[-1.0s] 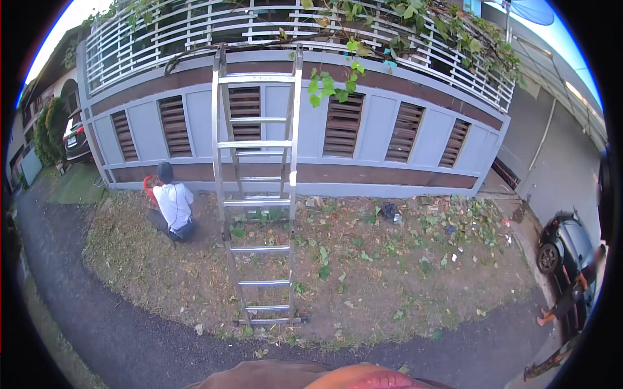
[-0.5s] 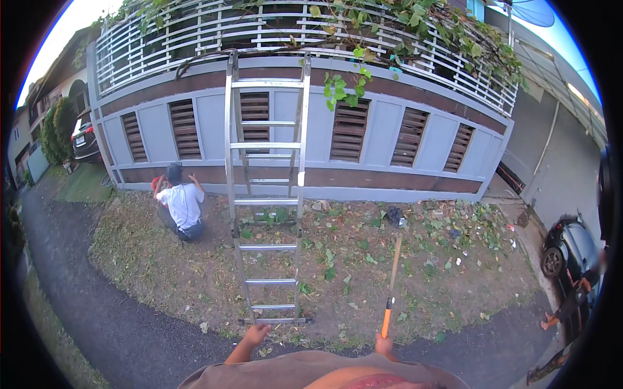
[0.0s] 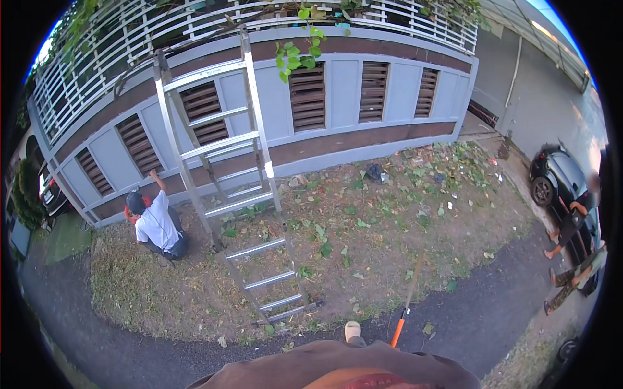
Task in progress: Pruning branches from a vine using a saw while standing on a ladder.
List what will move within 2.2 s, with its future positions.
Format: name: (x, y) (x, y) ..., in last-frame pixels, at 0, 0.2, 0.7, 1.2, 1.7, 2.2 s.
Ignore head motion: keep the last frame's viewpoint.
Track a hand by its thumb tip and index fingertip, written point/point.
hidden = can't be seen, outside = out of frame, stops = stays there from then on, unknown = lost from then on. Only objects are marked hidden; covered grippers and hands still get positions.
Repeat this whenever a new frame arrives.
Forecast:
pruning saw with orange handle: (408, 303) (412, 290) (433, 205) (402, 151) (397, 113) (398, 102)
left hand: (257, 321)/(255, 328) (268, 314)/(268, 321) (313, 302)/(308, 302) (392, 163)/(397, 167) (395, 128)/(392, 131) (391, 116)/(387, 116)
right hand: (384, 343)/(386, 349) (394, 323)/(394, 330) (417, 238)/(417, 247) (402, 178)/(401, 184) (397, 119)/(397, 121) (395, 107)/(395, 110)

